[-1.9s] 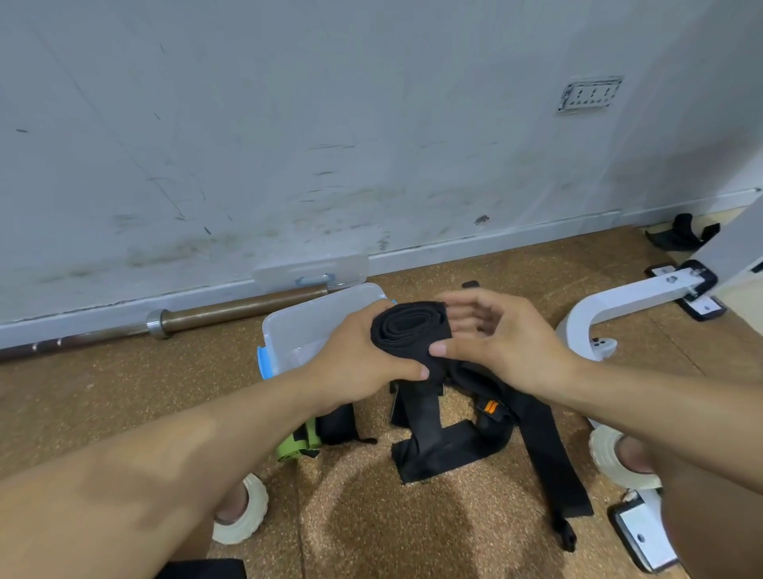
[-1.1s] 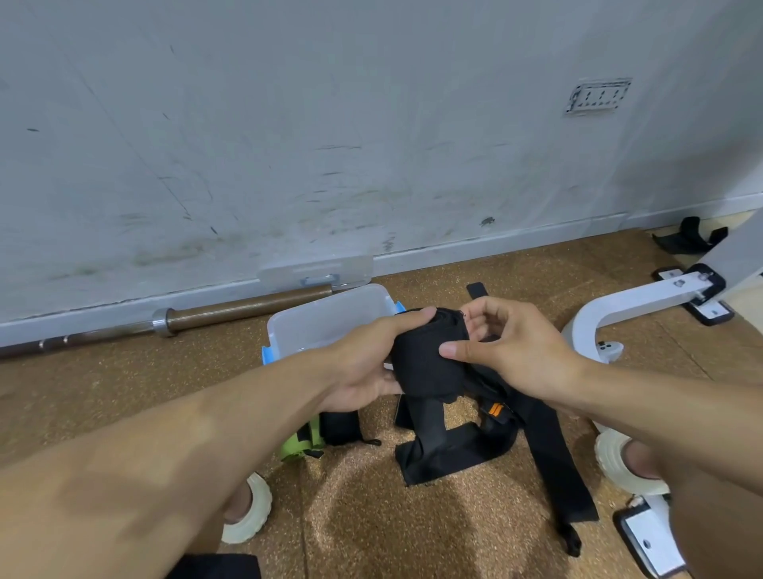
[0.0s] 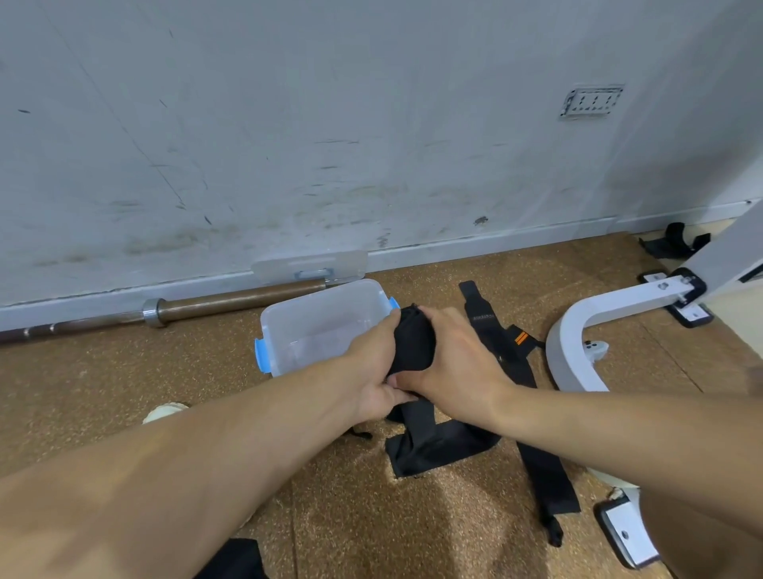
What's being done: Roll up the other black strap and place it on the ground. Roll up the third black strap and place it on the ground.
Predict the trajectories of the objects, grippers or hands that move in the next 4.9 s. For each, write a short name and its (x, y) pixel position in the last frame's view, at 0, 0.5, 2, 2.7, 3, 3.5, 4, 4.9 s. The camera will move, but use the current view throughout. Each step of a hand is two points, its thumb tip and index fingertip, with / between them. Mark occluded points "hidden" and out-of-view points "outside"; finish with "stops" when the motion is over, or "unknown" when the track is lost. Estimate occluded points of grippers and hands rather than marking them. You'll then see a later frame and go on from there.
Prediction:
rolled black strap: (412, 340) (379, 328) (356, 402) (366, 407) stops
black wrist strap with white logo: hidden hidden (454, 350) (454, 350) (454, 350) (454, 350) (465, 364) (435, 317)
left hand: (404, 310)/(420, 331) (372, 286)/(383, 324) (327, 355)/(331, 337) (392, 352)/(392, 324) (393, 358)/(392, 333) (401, 367)/(397, 341) (396, 370)/(391, 342) (401, 330)/(396, 317)
right hand: (386, 378)/(405, 314) (366, 341)/(385, 307) (360, 398)/(377, 383) (443, 362)/(451, 339) (487, 381)/(497, 355) (460, 404)/(493, 386) (463, 391)/(471, 378) (448, 302)/(450, 298)

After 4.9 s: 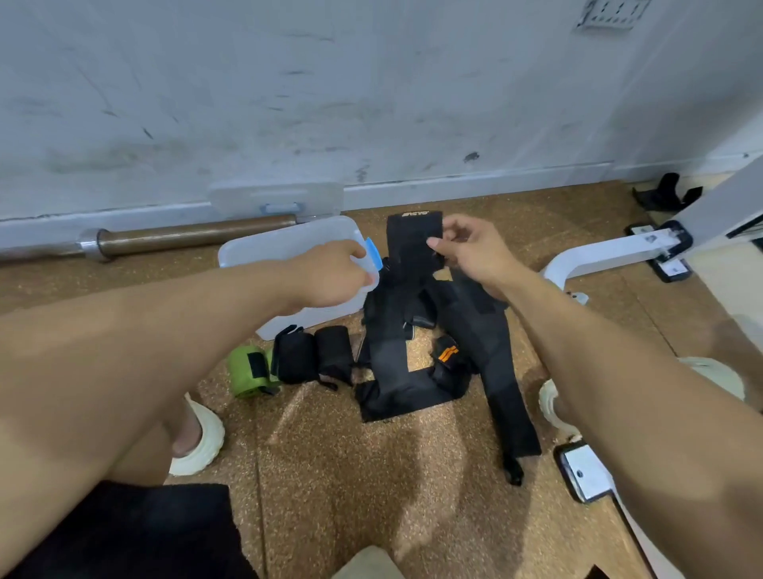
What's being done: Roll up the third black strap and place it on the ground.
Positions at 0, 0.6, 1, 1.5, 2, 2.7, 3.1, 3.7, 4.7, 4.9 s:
black wrist strap with white logo: (412, 257) (335, 322) (333, 311) (329, 308) (332, 319) (333, 327) (335, 329) (338, 315) stops
black wrist strap with white logo: (387, 346) (387, 346) (387, 346) (415, 344) (471, 265) (472, 319) (413, 427) (404, 423) (403, 401) (406, 370)
left hand: (373, 272)/(369, 258) (353, 274)/(361, 255) (341, 283)/(340, 240) (338, 273)/(334, 229) (346, 274)/(343, 224) (342, 269)/(350, 229) (338, 269)/(355, 241) (344, 265)/(362, 234) (342, 268)/(340, 275) (355, 260)/(347, 260)
right hand: (429, 242)/(432, 238) (428, 319)/(430, 312) (369, 387)/(402, 360) (423, 337)/(426, 330) (474, 240)/(462, 240) (472, 305)/(466, 301) (468, 442)/(449, 441) (422, 342)/(411, 334) (397, 351)/(397, 347) (414, 322)/(416, 319)

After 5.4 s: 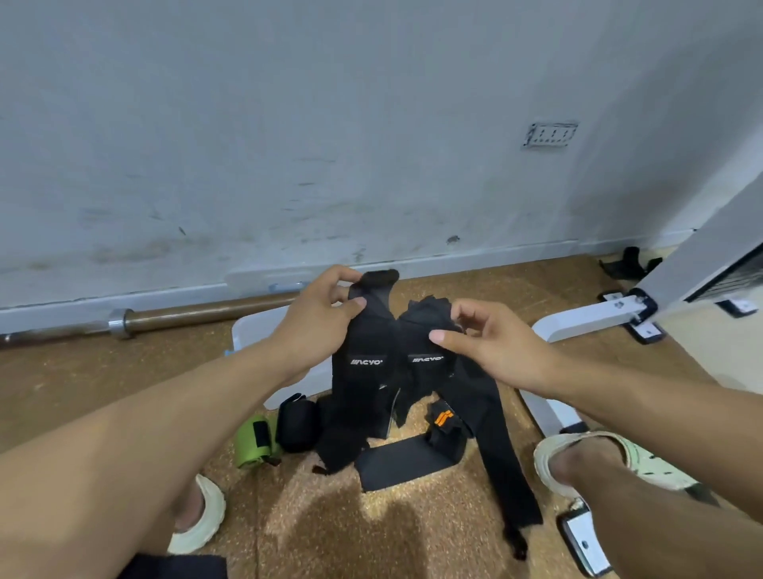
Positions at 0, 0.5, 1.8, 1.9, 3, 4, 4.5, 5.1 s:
black wrist strap with white logo: (362, 372) (372, 361) (394, 328) (391, 329) (400, 348) (380, 357) (398, 336) (392, 375)
black wrist strap with white logo: (429, 356) (435, 374) (427, 370) (437, 365) (446, 392) (413, 380) (421, 374) (427, 375)
left hand: (362, 298)/(370, 283) (380, 293)/(383, 270) (381, 276)/(382, 282) (380, 275)/(381, 279) (405, 287)/(383, 254) (405, 308)/(378, 259) (413, 298)/(399, 268) (423, 322)/(402, 270)
right hand: (427, 329)/(446, 342) (463, 312)/(462, 285) (455, 299)/(452, 297) (449, 306)/(443, 300) (435, 315)/(420, 324) (429, 309)/(433, 305) (440, 302)/(445, 296) (437, 296)/(450, 289)

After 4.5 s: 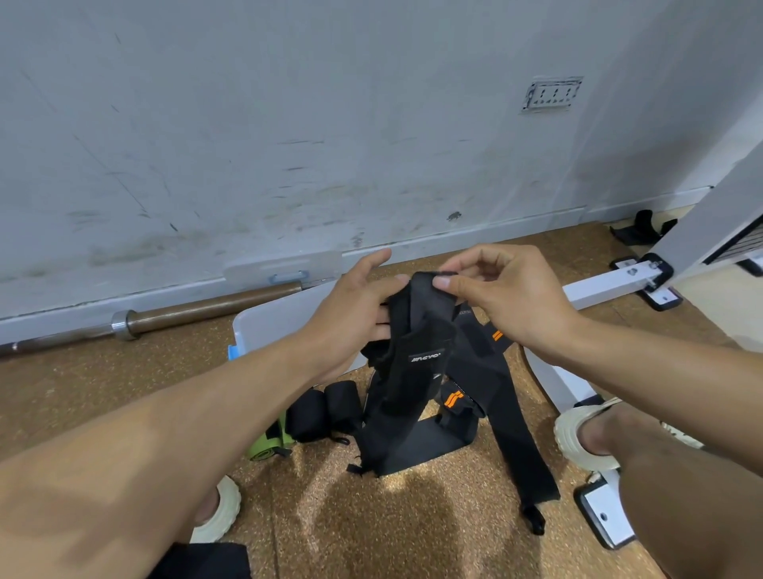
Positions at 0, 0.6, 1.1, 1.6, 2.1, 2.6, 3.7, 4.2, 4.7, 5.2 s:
black wrist strap with white logo: (396, 322) (391, 363) (395, 357) (396, 354) (374, 397) (410, 372) (409, 360) (417, 354) stops
black wrist strap with white logo: (417, 362) (423, 363) (414, 371) (413, 370) (391, 383) (449, 360) (414, 366) (421, 360) stops
left hand: (408, 281)/(393, 250) (421, 305)/(396, 252) (414, 295)/(374, 250) (411, 286)/(375, 259) (424, 292)/(426, 270) (403, 291)/(394, 283) (414, 269)/(428, 287) (422, 288)/(437, 282) (440, 289)/(450, 304) (408, 284)/(435, 298)
right hand: (437, 283)/(442, 277) (433, 276)/(447, 269) (420, 314)/(436, 322) (419, 311)/(423, 323) (419, 373)/(398, 325) (429, 330)/(446, 332) (439, 293)/(434, 274) (442, 296)/(439, 247) (441, 292)/(429, 271) (434, 307)/(423, 262)

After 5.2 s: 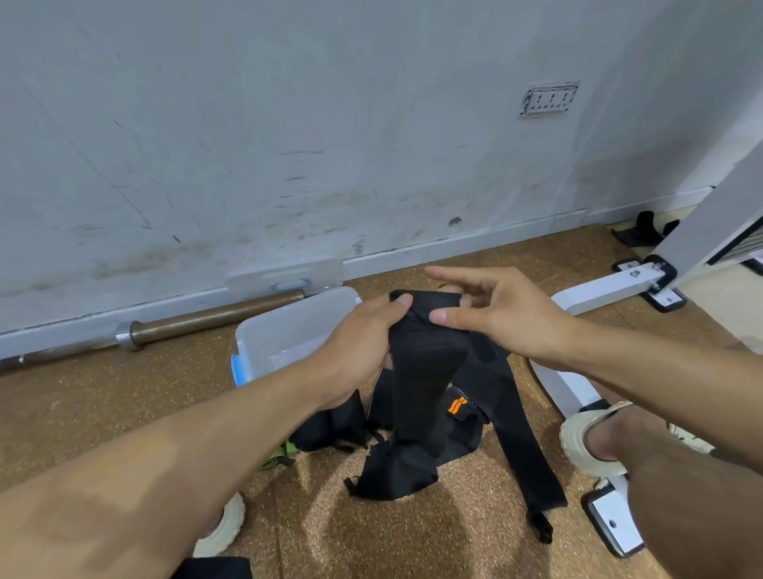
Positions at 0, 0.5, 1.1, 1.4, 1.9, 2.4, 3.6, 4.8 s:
black wrist strap with white logo: (422, 364) (427, 370) (420, 362) (425, 363) (415, 358) (420, 354) (431, 354) (412, 345)
black wrist strap with white logo: (427, 368) (430, 374) (424, 367) (430, 367) (419, 364) (424, 360) (434, 360) (417, 353)
left hand: (407, 293)/(434, 306) (425, 298)/(436, 310) (411, 298)/(421, 301) (415, 280)/(440, 304) (417, 293)/(421, 291) (429, 306)/(424, 293) (431, 285)/(445, 294) (415, 275)/(427, 279)
right hand: (434, 315)/(422, 270) (445, 316)/(433, 298) (439, 320)/(421, 304) (433, 315)/(429, 294) (438, 311)/(427, 279) (440, 307)/(436, 286) (442, 307)/(443, 283) (438, 305)/(431, 273)

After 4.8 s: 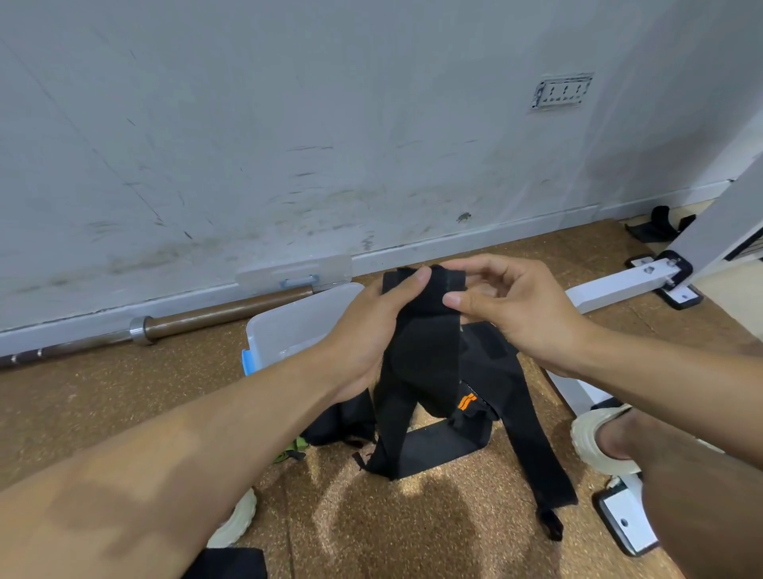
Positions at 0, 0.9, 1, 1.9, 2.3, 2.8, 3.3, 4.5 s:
black wrist strap with white logo: (423, 340) (408, 323) (409, 317) (404, 315) (405, 319) (415, 334) (424, 342) (427, 329)
black wrist strap with white logo: (428, 349) (410, 338) (411, 334) (404, 331) (405, 333) (416, 346) (425, 354) (430, 347)
left hand: (427, 271)/(439, 274) (398, 247)/(418, 263) (393, 241)/(413, 256) (390, 243)/(409, 255) (393, 247)/(411, 258) (415, 280)/(425, 274) (433, 268)/(453, 287) (423, 270)/(439, 284)
right hand: (450, 300)/(443, 268) (422, 368)/(418, 348) (421, 362)/(447, 360) (416, 354)/(431, 360) (417, 352)/(436, 353) (429, 323)/(434, 297) (433, 310)/(448, 282) (442, 310)/(447, 277)

